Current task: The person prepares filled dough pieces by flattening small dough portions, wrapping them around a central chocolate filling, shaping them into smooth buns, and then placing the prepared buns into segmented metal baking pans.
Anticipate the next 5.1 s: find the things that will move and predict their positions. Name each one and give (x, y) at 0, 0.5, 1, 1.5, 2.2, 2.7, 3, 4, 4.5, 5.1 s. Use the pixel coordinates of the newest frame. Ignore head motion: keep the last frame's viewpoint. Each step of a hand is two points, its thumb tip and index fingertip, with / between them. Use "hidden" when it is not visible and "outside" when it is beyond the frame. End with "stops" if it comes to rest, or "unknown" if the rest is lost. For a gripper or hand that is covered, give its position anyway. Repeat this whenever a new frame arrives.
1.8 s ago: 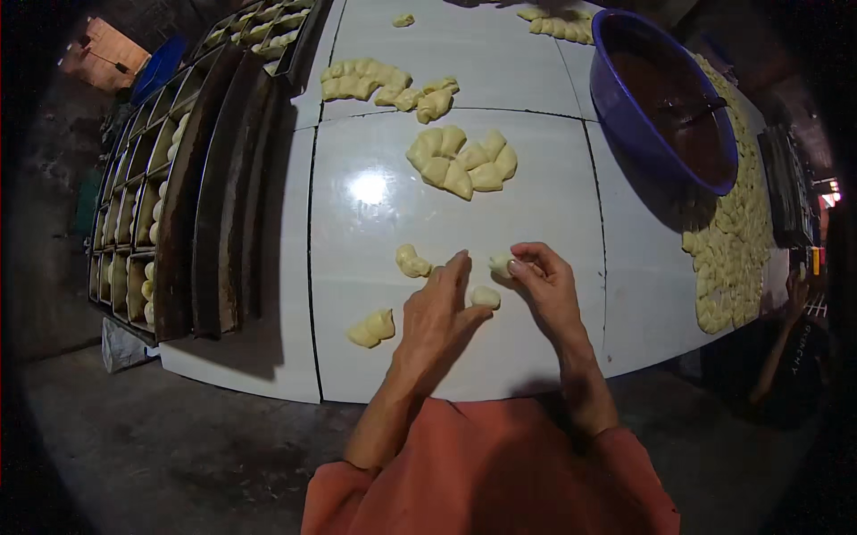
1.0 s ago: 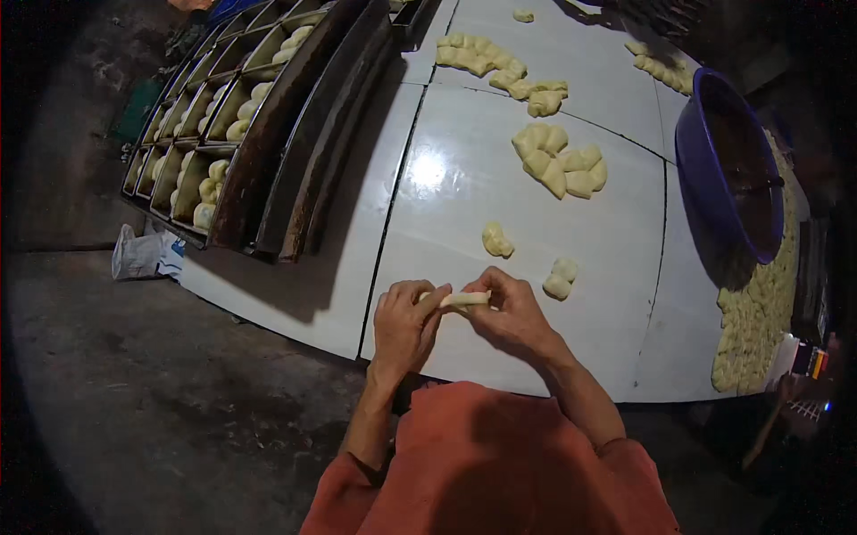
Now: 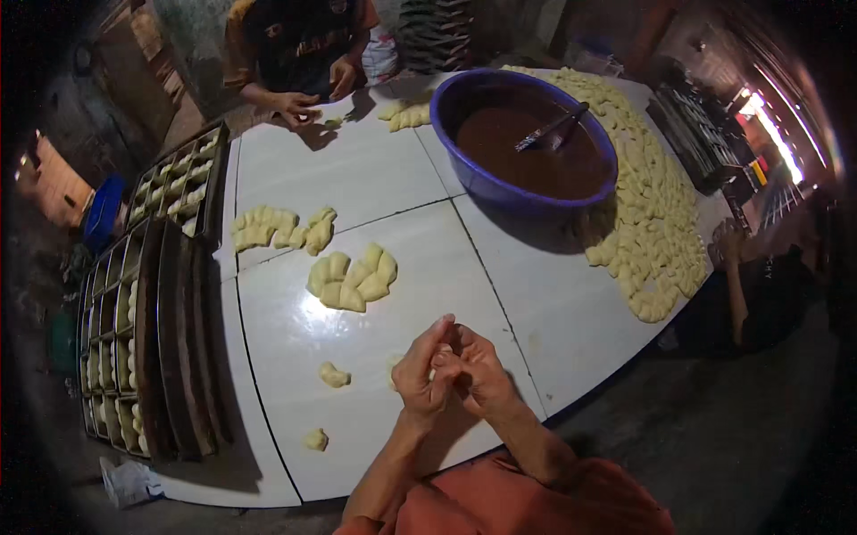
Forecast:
small pale dough bun: (407, 381) (407, 381) (407, 381) (407, 381) (407, 381) hidden hidden (371, 373) (96, 318) hidden
small pale dough bun: (405, 363) (405, 363) (405, 363) (405, 363) hidden hidden hidden (369, 363) (97, 308) hidden
pale yellow dough piece: (445, 356) (533, 166) (533, 179) (408, 313) (372, 344) (387, 360) (389, 365) (361, 357) (95, 302) hidden
left hand: (462, 357)/(432, 314) (452, 329)/(449, 314) (451, 313)/(452, 303) (392, 318)/(399, 315) (368, 330)/(371, 322) (387, 354)/(396, 343) (389, 349)/(393, 349) (375, 364)/(353, 343) (104, 309)/(96, 299) (114, 310)/(100, 298)
right hand: (441, 349)/(441, 335) (528, 162)/(524, 164) (519, 162)/(516, 171) (418, 321)/(413, 290) (384, 355)/(375, 333) (383, 340)/(401, 342) (393, 361)/(396, 347) (370, 348)/(367, 339) (223, 342)/(224, 330) (320, 374)/(329, 359)

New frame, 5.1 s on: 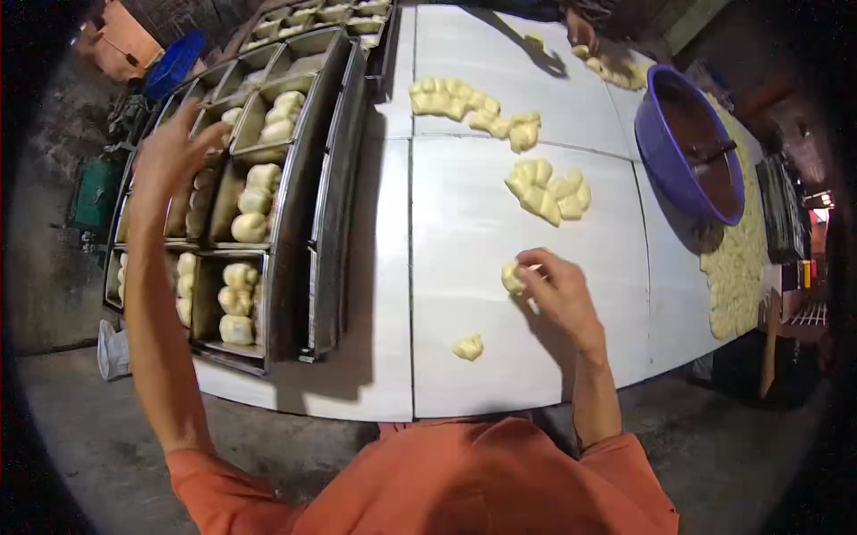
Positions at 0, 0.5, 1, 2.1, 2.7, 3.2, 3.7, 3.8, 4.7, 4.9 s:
pale yellow dough piece: (467, 348) (504, 336) (597, 319) (702, 186) (705, 191) (614, 264) (589, 281) (589, 284) (580, 306) (574, 315)
left hand: (230, 124)/(205, 108) (480, 361)/(457, 329) (589, 322)/(579, 280) (618, 283)/(611, 259) (642, 268)/(634, 257) (588, 258)/(588, 258) (587, 262)/(582, 259) (583, 258)/(579, 260) (574, 292)/(573, 296) (571, 309)/(564, 298)
right hand: (522, 278)/(524, 266) (502, 344)/(496, 327) (593, 323)/(583, 310) (703, 179)/(698, 177) (706, 176)/(702, 176) (626, 262)/(623, 242) (588, 273)/(583, 270) (589, 285)/(582, 273) (586, 313)/(585, 300) (573, 312)/(570, 307)

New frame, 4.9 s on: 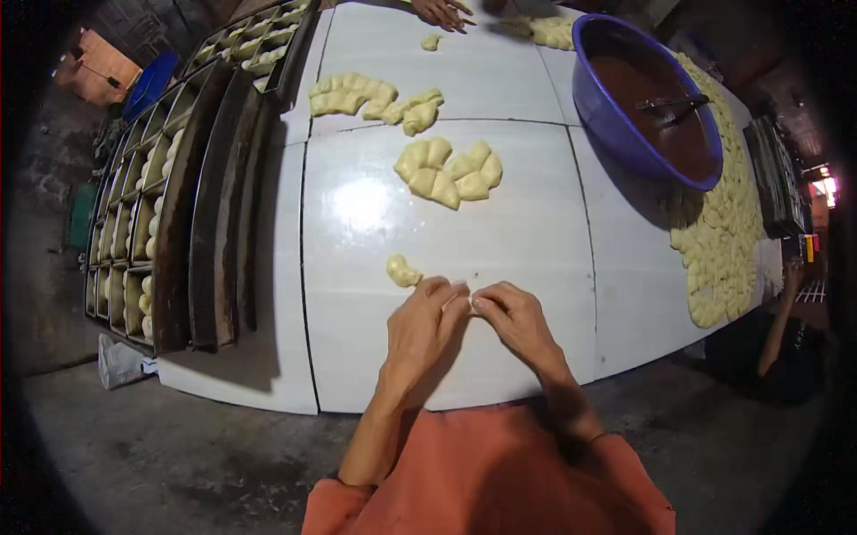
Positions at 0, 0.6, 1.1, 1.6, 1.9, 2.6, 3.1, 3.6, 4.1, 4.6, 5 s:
pale yellow dough piece: (491, 170) (497, 172) (562, 229) (584, 224) (602, 216) (646, 124) (529, 213) (473, 231) (480, 240) (474, 269) (476, 273)
left hand: (465, 299)/(464, 285) (483, 200)/(484, 166) (538, 222)/(525, 202) (589, 228)/(574, 185) (607, 246)/(587, 196) (542, 238)/(537, 229) (509, 216)/(517, 216) (472, 218)/(472, 214) (473, 237)/(476, 223) (467, 255)/(473, 254) (453, 209)/(452, 184)
right hand: (478, 301)/(479, 294) (496, 179)/(505, 175) (563, 230)/(565, 215) (565, 233)/(572, 220) (625, 196)/(619, 187) (639, 122)/(636, 124) (543, 208)/(539, 189) (476, 235)/(473, 226) (478, 242)/(479, 228) (478, 269)/(481, 255) (478, 195)/(490, 187)

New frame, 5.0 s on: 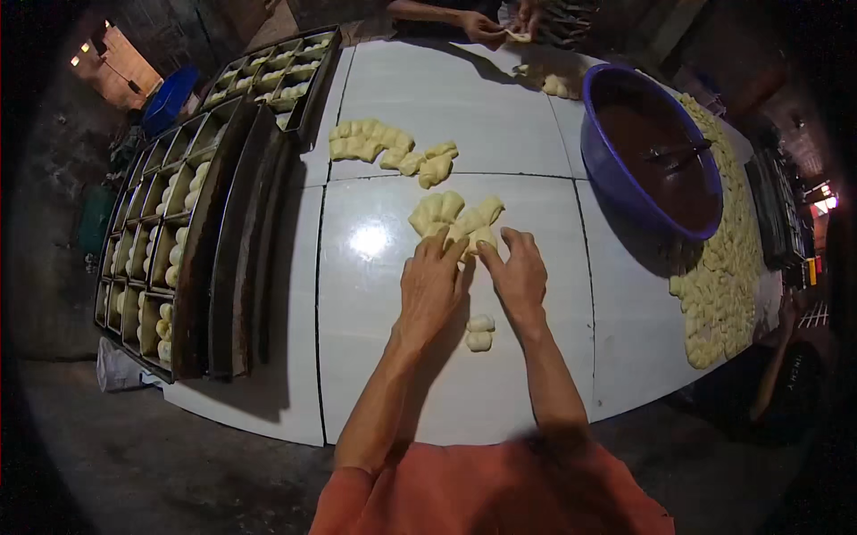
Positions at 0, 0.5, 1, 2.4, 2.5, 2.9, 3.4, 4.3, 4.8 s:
pale yellow dough piece: (479, 341) (479, 341) (479, 341) (479, 341) (479, 341) (479, 341) (479, 341) (479, 341) (491, 328)
pale yellow dough piece: (483, 241) (534, 271) (579, 283) (562, 250) (533, 260) (496, 268) (479, 283) (479, 304) (482, 308)
left hand: (462, 264)/(462, 239) (494, 265)/(489, 239) (572, 268)/(563, 239) (541, 247)/(548, 244) (513, 255)/(515, 250) (488, 259)/(487, 252) (472, 260)/(474, 261) (475, 297)/(467, 281) (499, 322)/(471, 297)
right hand: (486, 249)/(498, 241) (541, 270)/(548, 260) (562, 287)/(570, 276) (579, 234)/(572, 227) (541, 263)/(543, 237) (499, 264)/(497, 254) (483, 296)/(478, 271) (491, 306)/(491, 291) (491, 302)/(486, 304)

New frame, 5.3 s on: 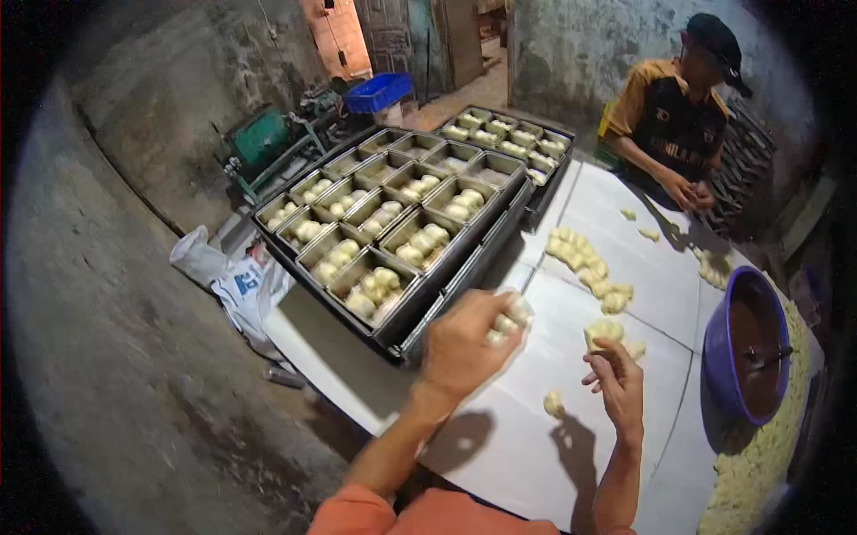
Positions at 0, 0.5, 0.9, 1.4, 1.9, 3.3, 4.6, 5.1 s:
pale yellow dough piece: (517, 312) (394, 171) hidden hidden hidden hidden hidden hidden
pale yellow dough piece: (608, 363) (608, 363) (603, 369) (601, 425) (620, 450) (745, 370) (628, 403) (617, 416)
left hand: (520, 322)/(510, 290) (388, 175)/(374, 168) (358, 166)/(355, 142) (510, 435)/(515, 390) (616, 450)/(610, 446) (644, 429)/(643, 415) (624, 403)/(620, 396) (622, 405)/(619, 397)
right hand: (594, 360)/(594, 343) (593, 387)/(590, 384) (604, 382)/(611, 378) (601, 421)/(606, 416) (615, 457)/(622, 443) (746, 362)/(743, 363) (624, 413)/(632, 403) (612, 426)/(620, 408)

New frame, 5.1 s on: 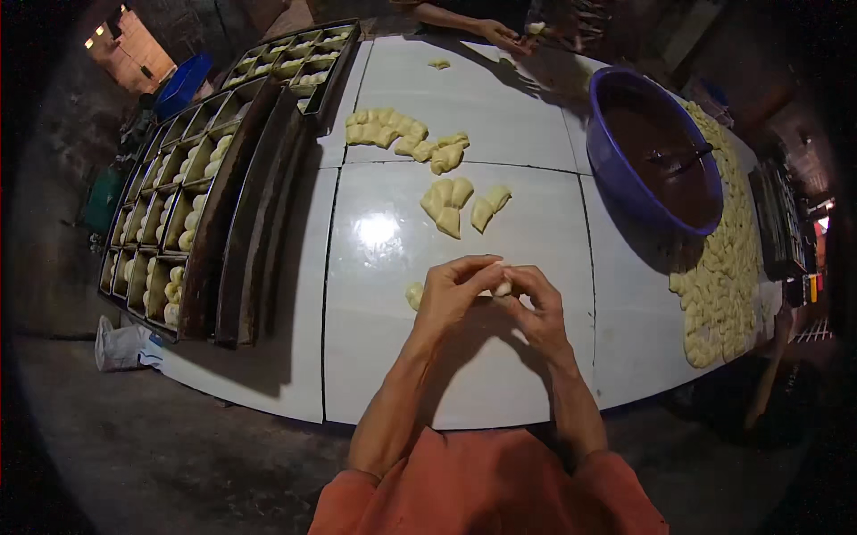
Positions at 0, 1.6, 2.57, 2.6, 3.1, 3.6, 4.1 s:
pale yellow dough piece: (499, 286) (492, 305) (492, 305) (492, 305) (492, 305) hidden hidden
pale yellow dough piece: (498, 197) (487, 194) (561, 262) (563, 263) (654, 176) (649, 175) (544, 242)
left hand: (499, 272)/(496, 261) (490, 273)/(482, 251) (554, 258)/(547, 236) (562, 261)/(553, 233) (567, 279)/(560, 256) (561, 275)/(556, 264) (520, 244)/(529, 246)
right hand: (501, 299)/(499, 275) (500, 203)/(490, 184) (559, 267)/(559, 258) (564, 267)/(562, 257) (659, 168)/(656, 166) (645, 165)/(642, 174) (551, 244)/(552, 222)

